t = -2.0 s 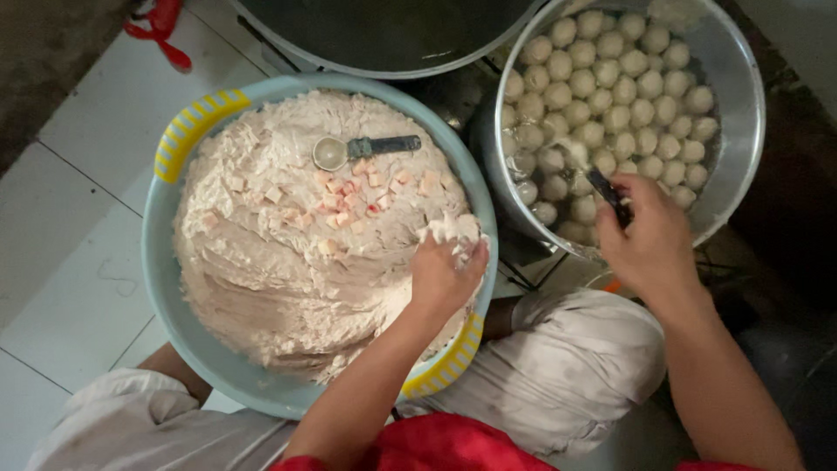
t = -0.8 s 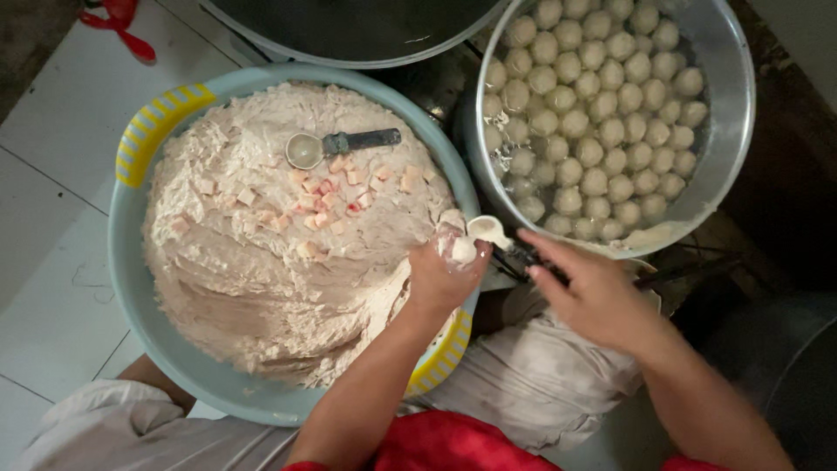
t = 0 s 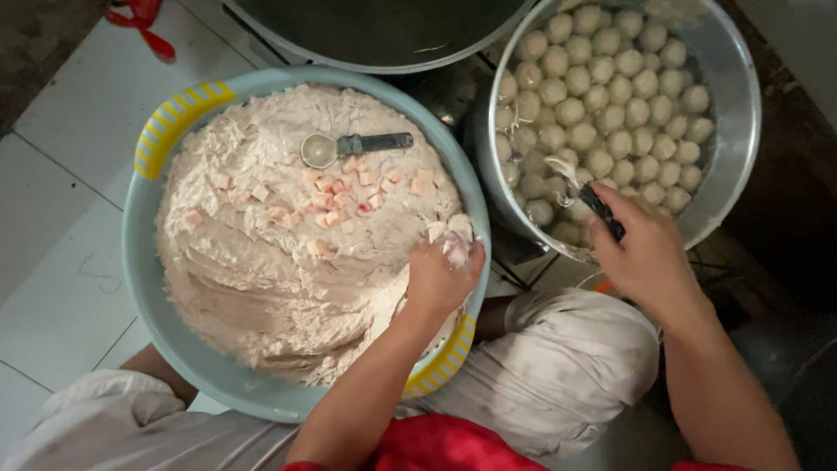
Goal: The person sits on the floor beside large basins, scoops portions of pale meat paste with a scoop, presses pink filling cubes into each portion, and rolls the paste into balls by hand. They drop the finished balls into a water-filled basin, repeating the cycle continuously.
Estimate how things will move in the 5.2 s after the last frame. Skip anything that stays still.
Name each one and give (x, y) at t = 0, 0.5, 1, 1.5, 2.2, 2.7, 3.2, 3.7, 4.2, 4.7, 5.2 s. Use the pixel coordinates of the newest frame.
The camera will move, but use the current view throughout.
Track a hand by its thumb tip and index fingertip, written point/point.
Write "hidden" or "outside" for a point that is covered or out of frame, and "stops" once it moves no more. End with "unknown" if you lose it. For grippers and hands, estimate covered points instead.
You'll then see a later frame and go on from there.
white scoop with black handle: (586, 195) (507, 272) (575, 189) (504, 276) (556, 181) (530, 239) (539, 234) (536, 239) (514, 265) (569, 182) (512, 261)
left hand: (482, 242)/(466, 251) (492, 258)/(475, 247) (476, 246)/(468, 252) (487, 258)/(476, 252) (470, 253)/(441, 232) (491, 238)/(471, 238) (485, 248)/(457, 240) (484, 243)/(466, 247) (484, 254)/(466, 234) (481, 246)/(469, 250) (490, 248)/(478, 247)
right hand: (585, 223)/(588, 187) (526, 299)/(513, 266) (589, 215)/(586, 176) (526, 301)/(512, 268) (568, 204)/(577, 176) (551, 262)/(544, 237) (559, 262)/(550, 229) (557, 265)/(551, 226) (536, 286)/(522, 254) (584, 205)/(588, 177) (532, 283)/(526, 249)

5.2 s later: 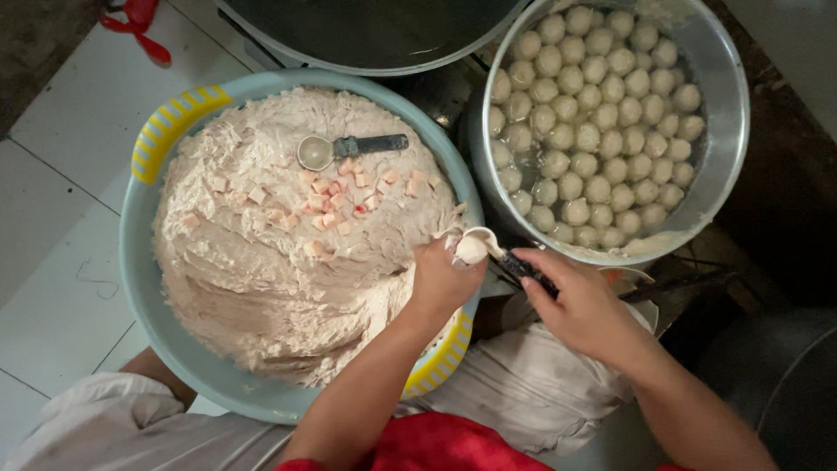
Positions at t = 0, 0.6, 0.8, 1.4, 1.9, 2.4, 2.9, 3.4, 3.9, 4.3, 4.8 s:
white scoop with black handle: (507, 262) (565, 200) (559, 218) (507, 271) (592, 154) (568, 171) (574, 194) (491, 276) (568, 198) (501, 268) (558, 205)
left hand: (486, 249)/(474, 248) (474, 252)/(459, 252) (475, 251)/(463, 253) (468, 267)/(458, 277) (320, 264)/(293, 261) (304, 255)/(282, 257) (464, 249)/(447, 249) (473, 259)/(461, 246) (471, 243)/(445, 242) (481, 257)/(460, 251) (464, 265)/(434, 254)
right hand: (527, 283)/(521, 250) (580, 218)/(582, 189) (569, 250)/(568, 221) (537, 293)/(519, 264) (592, 178)/(596, 171) (582, 200)/(602, 177) (580, 222)/(589, 198) (510, 301)/(496, 264) (584, 227)/(581, 192) (523, 299)/(514, 256) (572, 234)/(568, 196)

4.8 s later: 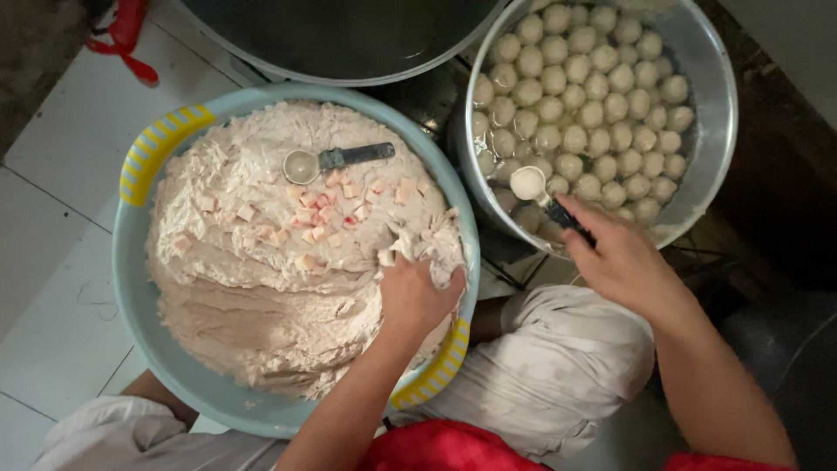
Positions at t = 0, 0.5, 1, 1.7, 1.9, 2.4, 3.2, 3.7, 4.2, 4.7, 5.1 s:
white scoop with black handle: (551, 207) (553, 211) (502, 270) (500, 268) (496, 278) (565, 188) (531, 223) (554, 169) (505, 219) (546, 266) hidden
light blue basin of meat paste with yellow handles: (296, 259) (296, 259) (296, 259) (296, 259) (296, 259) (296, 259) (296, 259) (296, 259) (296, 259) (296, 259) (315, 273)
left hand: (461, 270)/(431, 260) (468, 249)/(453, 247) (475, 262)/(453, 251) (480, 257)/(462, 250) (482, 262)/(462, 254) (470, 252)/(455, 249) (468, 261)/(440, 246) (429, 302)/(413, 283) (387, 329)/(371, 306) (386, 352)/(368, 335) (380, 356)/(349, 345)
right hand: (566, 234)/(560, 197) (569, 244)/(571, 218) (526, 292)/(508, 268) (523, 291)/(512, 258) (518, 303)/(502, 273) (579, 220)/(577, 183) (547, 252)/(541, 218) (559, 192)/(568, 163) (504, 240)/(515, 229) (519, 266)/(526, 269) (439, 244)/(407, 242)

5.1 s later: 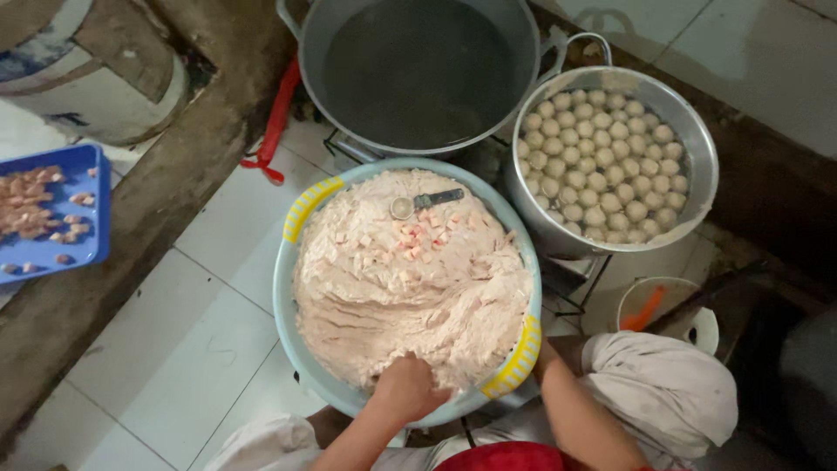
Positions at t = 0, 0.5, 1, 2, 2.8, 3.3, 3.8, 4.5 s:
white scoop with black handle: hidden hidden hidden hidden (390, 250) (410, 231) (400, 180) (420, 159)
light blue basin of meat paste with yellow handles: (407, 294) (413, 294) (391, 299) (276, 243) (236, 215) stops
left hand: (450, 394)/(421, 387) (415, 436)/(409, 410) (383, 442)/(383, 424) (277, 384)/(280, 371) (271, 286)/(243, 267) (292, 274)/(272, 261) (325, 280)/(306, 275) (213, 258)/(202, 269)
right hand: (495, 283)/(467, 285) (455, 293)/(433, 306) (441, 311)/(416, 321) (360, 233)/(332, 235) (394, 213)/(374, 232) (417, 214)/(391, 235) (410, 165)/(382, 183) (428, 144)/(404, 168)

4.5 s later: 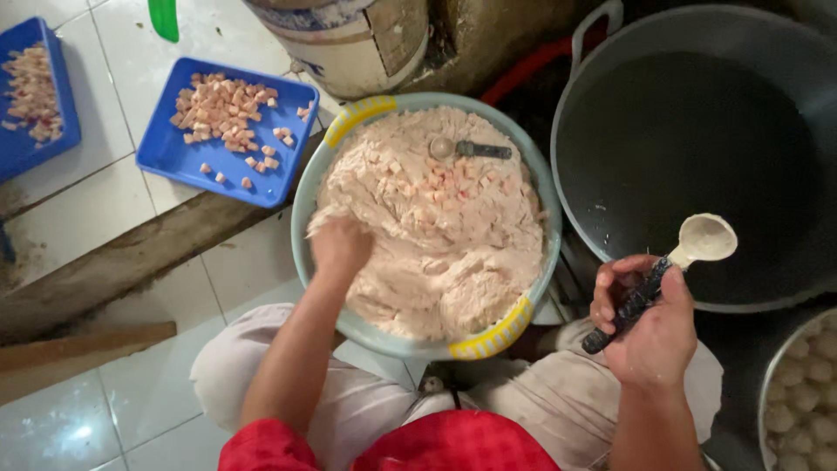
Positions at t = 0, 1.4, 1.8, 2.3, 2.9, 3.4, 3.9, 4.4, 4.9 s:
white scoop with black handle: (658, 279) (662, 222) (651, 228) (553, 281) (639, 251) (576, 289) (595, 278) (585, 273) (649, 233)
left hand: (373, 228)/(357, 229) (544, 266)/(497, 232) (533, 243)/(519, 251) (540, 275)/(531, 261) (542, 258)/(526, 254) (546, 276)/(532, 264) (549, 270)/(529, 256) (520, 284)/(494, 257) (540, 270)/(528, 264)
right hand: (682, 271)/(629, 275) (664, 234)/(679, 209) (657, 240)/(664, 223) (564, 299)/(558, 268) (648, 275)/(653, 249) (597, 316)/(586, 285) (611, 306)/(609, 279) (604, 297)/(596, 271) (658, 258)/(666, 236)

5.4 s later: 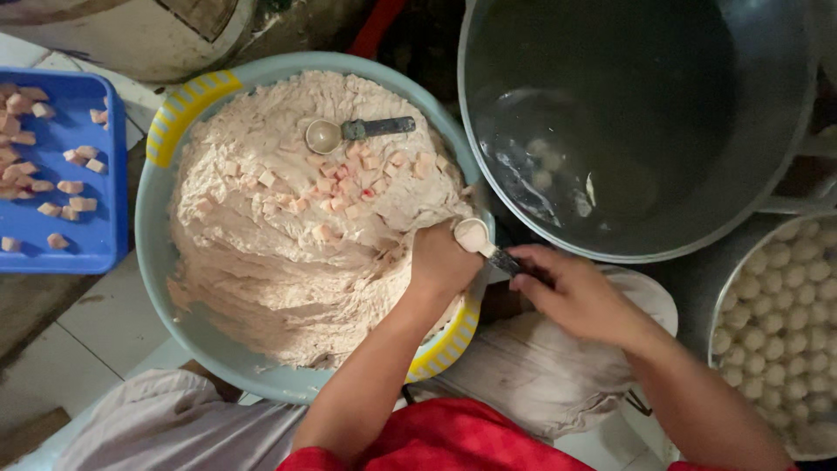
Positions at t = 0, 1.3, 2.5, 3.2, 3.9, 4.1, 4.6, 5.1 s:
white scoop with black handle: (500, 258) (561, 200) (573, 168) (587, 157) (590, 156) (586, 161) (421, 286) outside
left hand: (480, 236)/(471, 227) (483, 241)/(452, 233) (463, 266)/(446, 250) (361, 232)/(349, 216) (319, 185)/(295, 174) (299, 119)/(277, 109) (263, 131)/(235, 90) (277, 141)/(230, 99)
right hand: (522, 282)/(509, 256) (578, 223)/(568, 189) (581, 201)/(586, 166) (587, 173)/(601, 170) (590, 175)/(604, 164) (584, 174)/(600, 170) (482, 326)/(452, 263) outside/(291, 434)

